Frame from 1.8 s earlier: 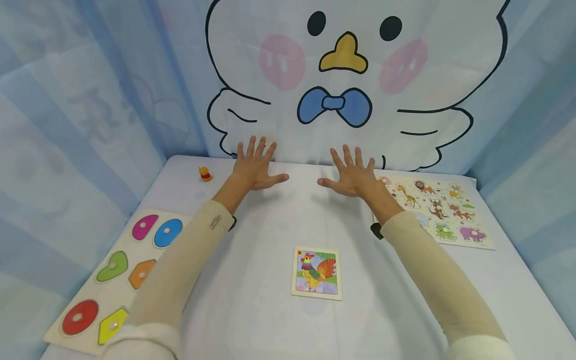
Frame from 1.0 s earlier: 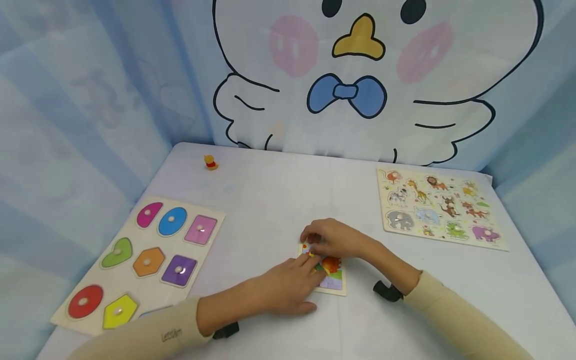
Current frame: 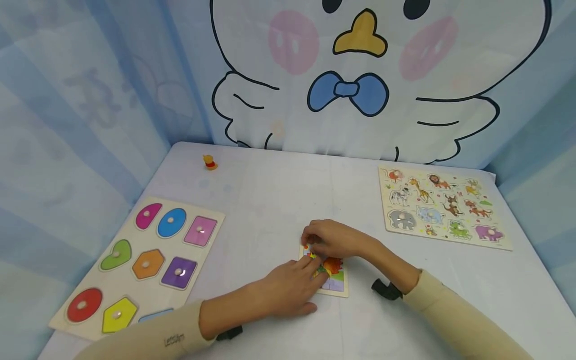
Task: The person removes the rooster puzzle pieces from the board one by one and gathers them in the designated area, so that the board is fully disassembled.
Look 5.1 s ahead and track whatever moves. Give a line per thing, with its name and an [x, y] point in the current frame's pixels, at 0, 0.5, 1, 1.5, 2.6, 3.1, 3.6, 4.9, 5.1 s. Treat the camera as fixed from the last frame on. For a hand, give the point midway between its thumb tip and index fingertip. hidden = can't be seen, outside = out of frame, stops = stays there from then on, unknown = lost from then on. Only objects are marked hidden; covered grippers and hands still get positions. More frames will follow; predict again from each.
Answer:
rooster head puzzle piece: [308, 250] [310, 252] [310, 252] [310, 252] [364, 254] [364, 254] [364, 255] [365, 260] [365, 260]
right hand: [309, 247] [308, 243] [309, 243] [312, 245] [367, 247] [365, 247] [365, 247] [321, 249] [322, 250]

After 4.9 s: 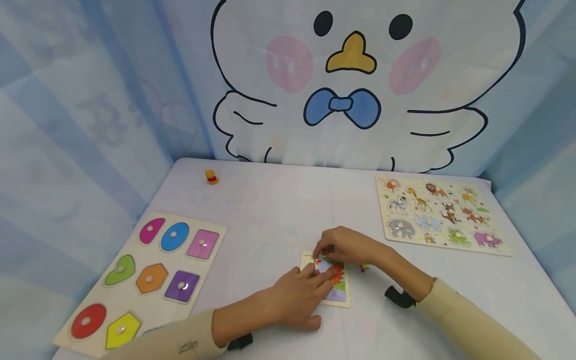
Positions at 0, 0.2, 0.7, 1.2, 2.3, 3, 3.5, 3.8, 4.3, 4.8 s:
blue sky puzzle piece: [324, 265] [324, 265] [324, 265] [323, 265] [323, 265] [377, 264] stops
right hand: [321, 258] [322, 259] [322, 258] [323, 256] [330, 257] [383, 256] stops

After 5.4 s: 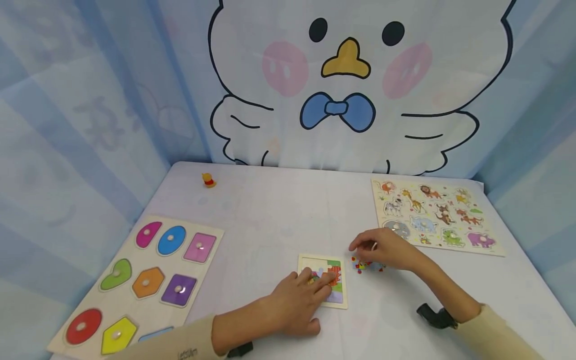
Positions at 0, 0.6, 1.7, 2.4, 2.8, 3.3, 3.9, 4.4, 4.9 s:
green and red tail puzzle piece: [334, 267] [334, 267] [334, 266] [334, 267] [335, 266] [346, 256] [396, 267] stops
right hand: [355, 252] [331, 264] [334, 264] [338, 259] [340, 261] [351, 251] [400, 258] [396, 260] [396, 262]

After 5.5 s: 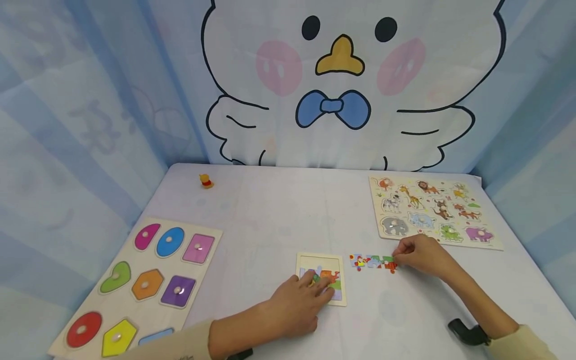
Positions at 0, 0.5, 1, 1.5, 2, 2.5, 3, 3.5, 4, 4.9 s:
purple and green rooster breast puzzle piece: [304, 272] [304, 272] [304, 272] [304, 272] [307, 273] [306, 273] [306, 274] [306, 274] [306, 275] [362, 280]
left hand: [328, 304] [322, 306] [319, 307] stops
right hand: [394, 258] [394, 256] [349, 250] [315, 269] [314, 270] [314, 269] [314, 270] [313, 271] [313, 271] [369, 273]

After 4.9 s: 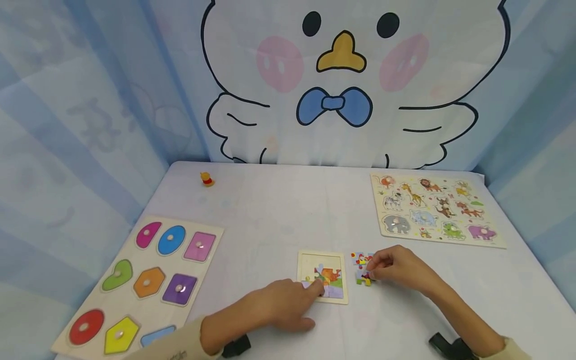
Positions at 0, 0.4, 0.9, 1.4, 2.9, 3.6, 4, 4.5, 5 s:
multicolored rooster body puzzle piece: [322, 274] [322, 274] [322, 274] [322, 274] [321, 274] [321, 275] [322, 276] [322, 278] [341, 263]
right hand: [370, 272] [367, 272] [368, 272] [367, 271] [331, 271] [330, 270] [331, 269] [329, 271] [348, 258]

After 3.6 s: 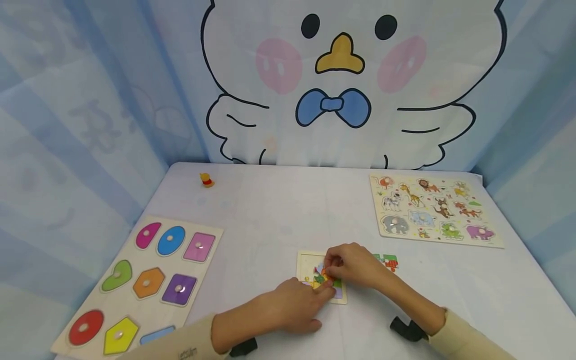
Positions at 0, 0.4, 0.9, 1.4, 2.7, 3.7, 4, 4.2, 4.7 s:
multicolored rooster body puzzle piece: [320, 275] [321, 276] [321, 278] [340, 262] [378, 279] [378, 279] [377, 280] [377, 280] hidden
right hand: [329, 270] [330, 269] [328, 271] [347, 258] [384, 273] [383, 274] [380, 266] [366, 264] [339, 274]

